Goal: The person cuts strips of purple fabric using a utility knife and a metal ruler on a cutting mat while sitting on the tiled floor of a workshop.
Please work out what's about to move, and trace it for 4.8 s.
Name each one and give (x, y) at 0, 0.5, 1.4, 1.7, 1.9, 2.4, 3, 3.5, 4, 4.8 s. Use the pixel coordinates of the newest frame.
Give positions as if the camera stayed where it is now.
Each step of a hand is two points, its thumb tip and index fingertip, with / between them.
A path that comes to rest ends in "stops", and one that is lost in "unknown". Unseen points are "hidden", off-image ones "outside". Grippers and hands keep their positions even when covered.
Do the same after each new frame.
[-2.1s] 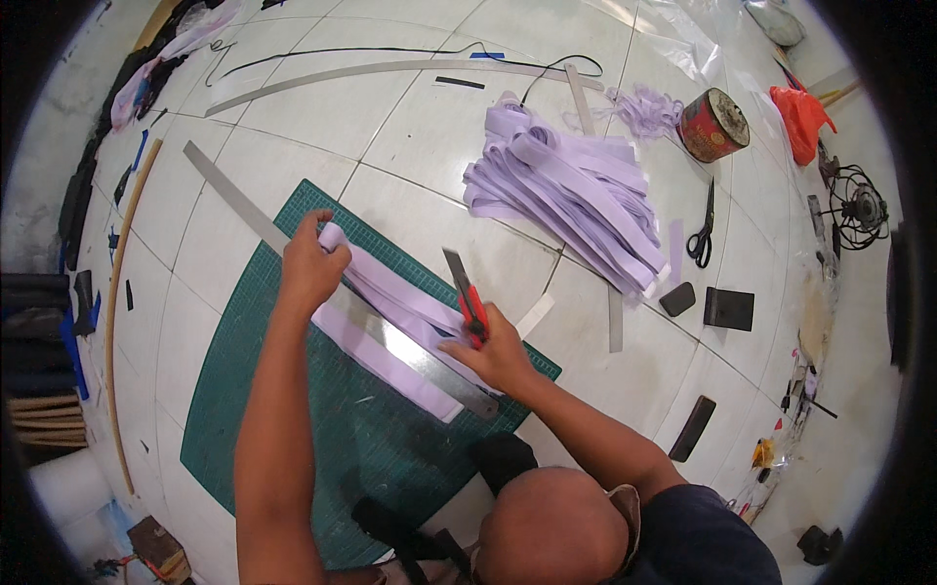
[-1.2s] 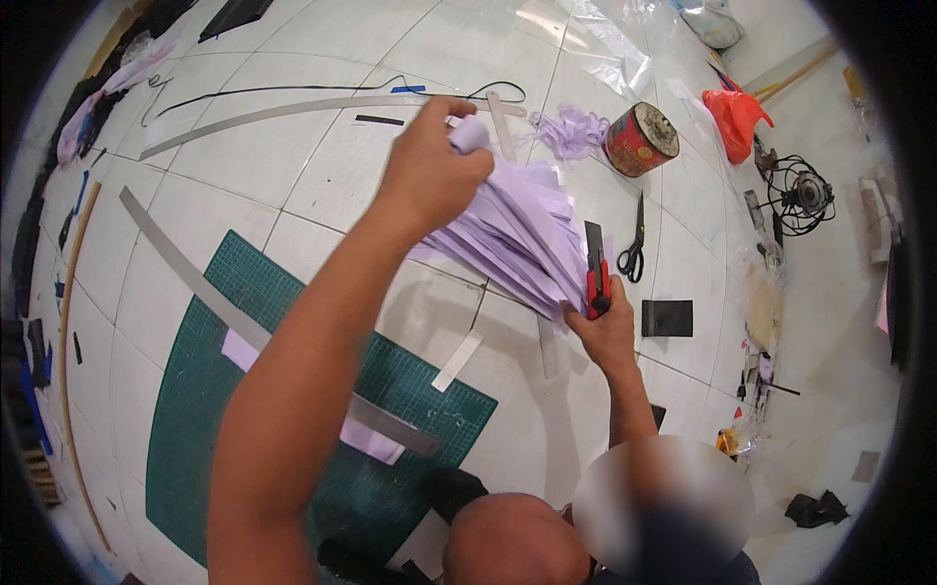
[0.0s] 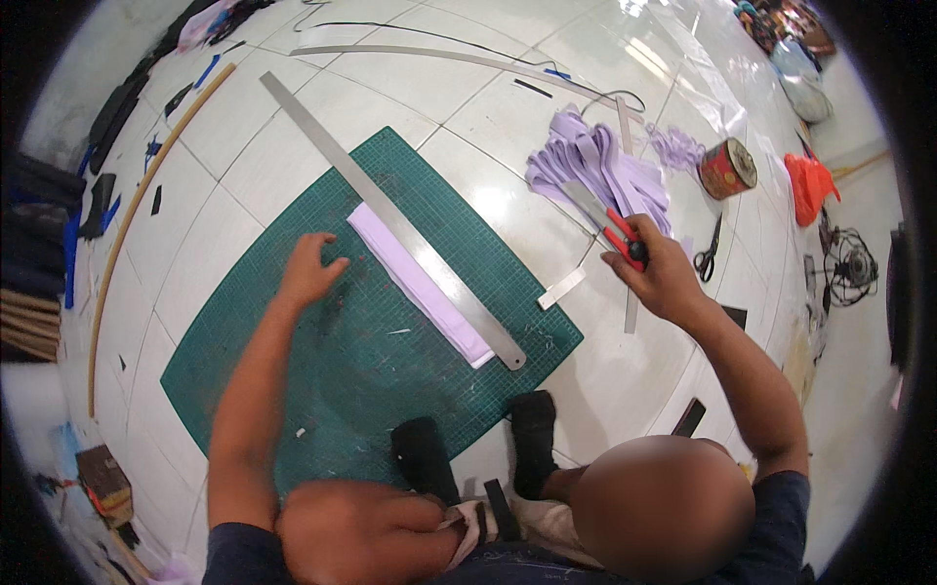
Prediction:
red utility knife: (611, 230) (530, 305) (512, 369) (517, 386) (517, 384) (518, 370) (596, 282) (564, 251) (445, 164) (487, 193)
long steel ruler: (391, 222) (391, 222) (391, 233) stops
small white measuring strip: (561, 288) (561, 288) (561, 288) (561, 288) (561, 288) (561, 288) (563, 295) (512, 261) (407, 190) (442, 218)
left hand: (344, 262)/(332, 237) (390, 259)/(371, 234) (383, 257)/(363, 235) (381, 256)/(364, 235) (381, 257)/(365, 235) (391, 264)/(366, 234) (411, 288)/(371, 227) (414, 284)/(372, 229) (419, 287)/(374, 231) (415, 290)/(379, 234)
right hand: (611, 259)/(626, 228) (527, 343)/(546, 320) (507, 391)/(522, 364) (511, 405)/(526, 378) (510, 404)/(526, 378) (512, 388)/(532, 371) (572, 293)/(586, 287) (536, 246)/(547, 244) (423, 177)/(438, 174) (464, 202)/(475, 199)

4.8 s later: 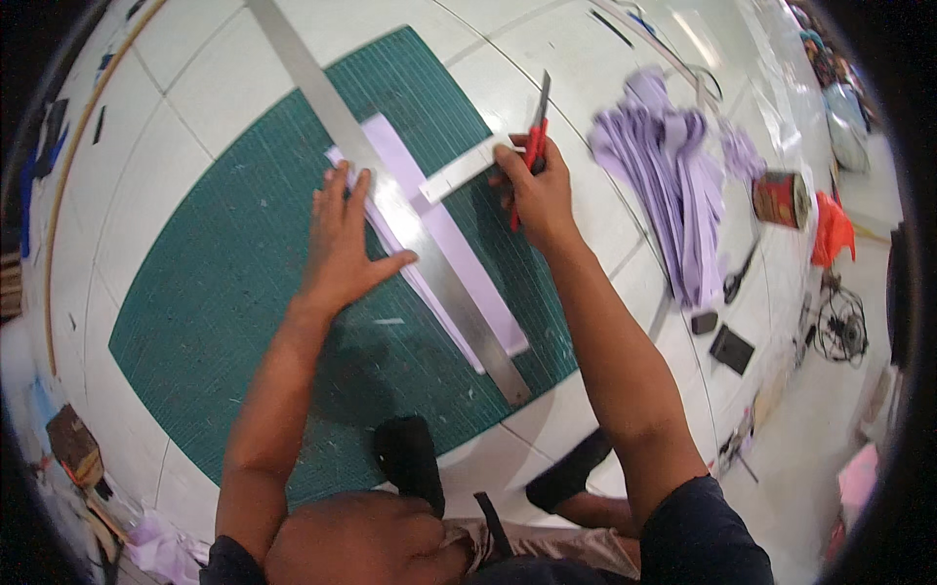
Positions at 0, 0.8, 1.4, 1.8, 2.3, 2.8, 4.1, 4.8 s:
red utility knife: (533, 146) (581, 301) (580, 300) (581, 298) (579, 297) (547, 322) (579, 317) (506, 261)
small white measuring strip: (464, 168) (535, 321) (533, 321) (535, 320) (532, 319) (593, 326) stops
left hand: (411, 259)/(370, 179) (467, 335)/(486, 312) (464, 335)/(484, 311) (465, 336)/(485, 311) (463, 336)/(484, 310) (448, 340)/(472, 303) (404, 256)/(348, 160) (412, 269)/(355, 164)
right hand: (500, 153)/(512, 149) (556, 308)/(565, 300) (555, 306)/(565, 300) (557, 306)/(564, 303) (557, 304)/(568, 296) (534, 336)/(554, 327) (562, 333)/(572, 325) (503, 290)/(514, 272)

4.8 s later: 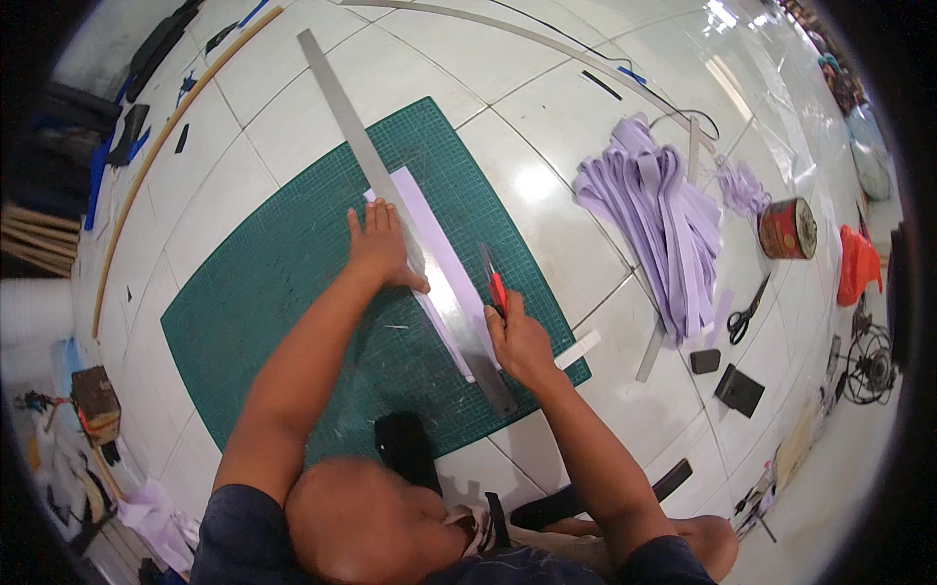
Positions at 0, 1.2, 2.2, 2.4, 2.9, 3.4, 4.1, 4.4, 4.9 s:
red utility knife: (496, 288) (422, 225) (535, 401) (514, 332) (436, 256) (493, 353) (469, 284) (438, 256) (455, 280)
right hand: (491, 311)/(506, 300) (421, 250)/(440, 242) (539, 419)/(554, 407) (513, 361)/(532, 352) (434, 279)/(453, 274) (492, 378)/(508, 369) (469, 309)/(489, 302) (436, 278)/(455, 274) (459, 312)/(476, 303)

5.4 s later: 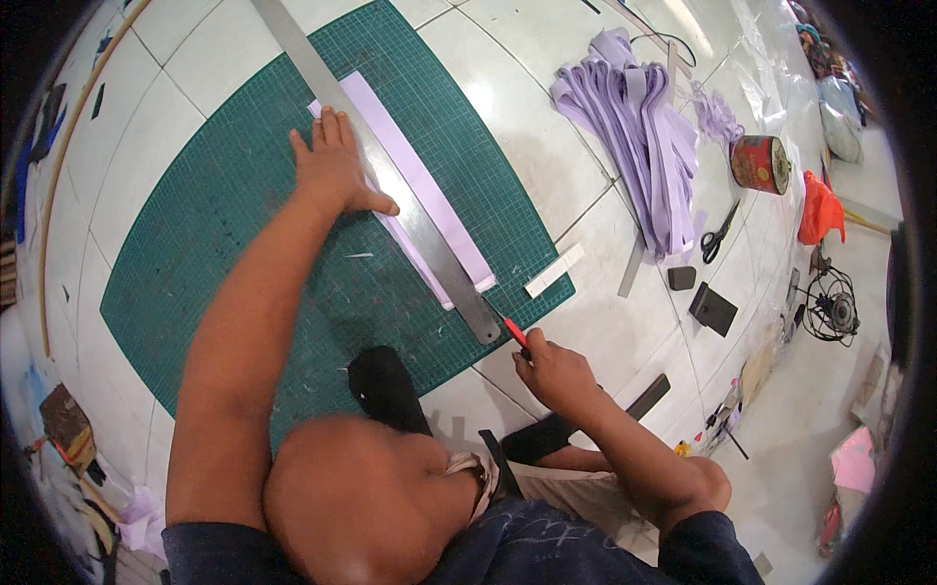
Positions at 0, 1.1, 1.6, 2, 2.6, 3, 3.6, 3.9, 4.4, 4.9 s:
red utility knife: (517, 335) (352, 99) (454, 248) (520, 331) (395, 130) (361, 113) (420, 189) (368, 101) (370, 122) (395, 132)
right hand: (519, 355)/(536, 342) (351, 124)/(373, 119) (472, 281)/(476, 270) (537, 356)/(545, 346) (406, 170)/(421, 158) (366, 150)/(381, 132) (432, 211)/(442, 197) (376, 139)/(391, 124) (386, 157)/(397, 144) (408, 174)/(425, 161)

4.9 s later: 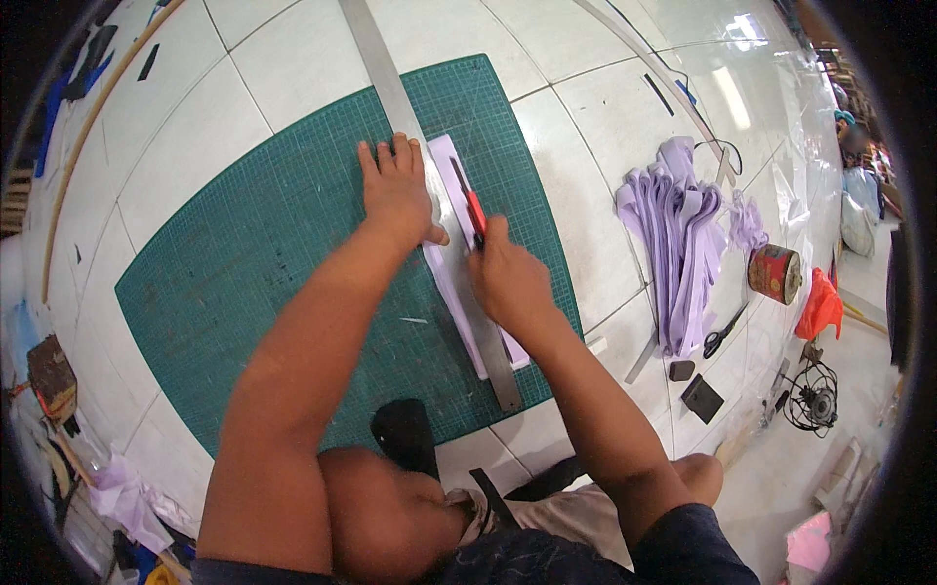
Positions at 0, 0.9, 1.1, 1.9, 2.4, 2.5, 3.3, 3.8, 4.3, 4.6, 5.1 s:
red utility knife: (474, 211) (454, 210) (476, 254) (492, 238) (444, 177) (443, 178) (503, 333) (586, 373) (575, 366) (643, 305) (690, 359)
folded purple fabric strip: (477, 239) (477, 239) (477, 239) (477, 239) (477, 239) (477, 239) (477, 239) (470, 248) (521, 272) (650, 315) (720, 281)
left hand: (436, 239)/(410, 140) (430, 241)/(405, 139) (434, 241)/(409, 139) (438, 235)/(410, 134) (424, 225)/(408, 136) (425, 228)/(409, 136) (431, 232)/(402, 131) (440, 164)/(402, 116) (549, 170)/(539, 153) (722, 345)/(725, 327) (775, 217)/(772, 190)
right hand: (479, 257)/(496, 247) (464, 240)/(472, 230) (486, 288)/(492, 278) (494, 280)/(509, 267) (437, 215)/(458, 199) (437, 218)/(458, 199) (512, 361)/(517, 351) (571, 401)/(583, 396) (537, 378)/(563, 365) (591, 321)/(615, 278) (665, 351)/(674, 356)

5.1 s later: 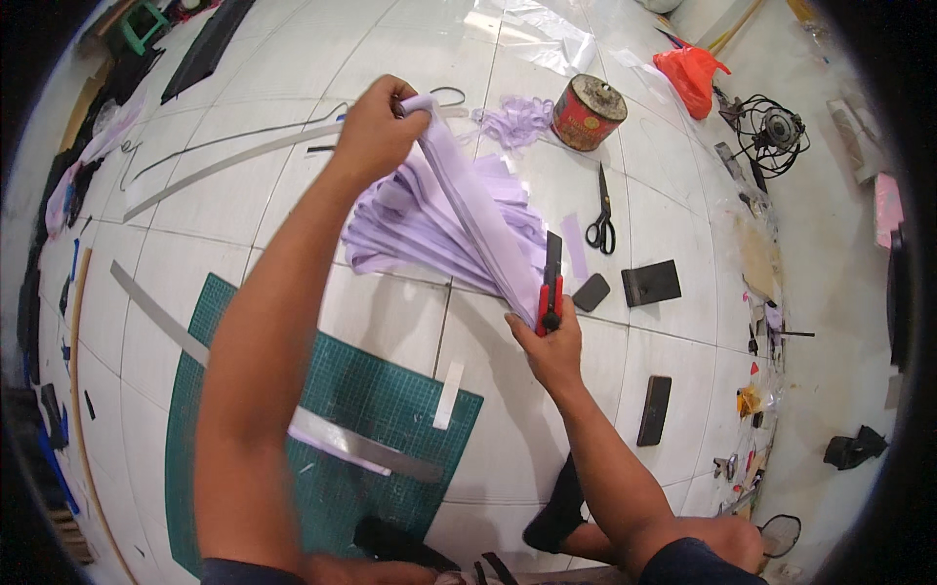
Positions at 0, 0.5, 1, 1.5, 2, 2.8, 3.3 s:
red utility knife: (550, 292) (496, 292) (405, 455) (415, 368) (403, 321) (410, 315) (418, 314)
long steel ruler: (242, 383) (242, 383) (255, 383) (248, 335) (259, 300) (261, 294) (269, 297)
folded purple fabric strip: (480, 214) (468, 240) stops
left hand: (423, 117)/(404, 104) (263, 259)/(249, 240) (245, 450)/(242, 444) (259, 460)/(254, 455) (279, 464)/(271, 458) (298, 471)/(288, 466) (296, 468)/(287, 463)
right hand: (509, 319)/(536, 307) (470, 329)/(505, 316) (420, 477)/(427, 455) (427, 397)/(437, 380) (419, 353)/(426, 332) (419, 350)/(433, 329) (417, 342)/(435, 326)

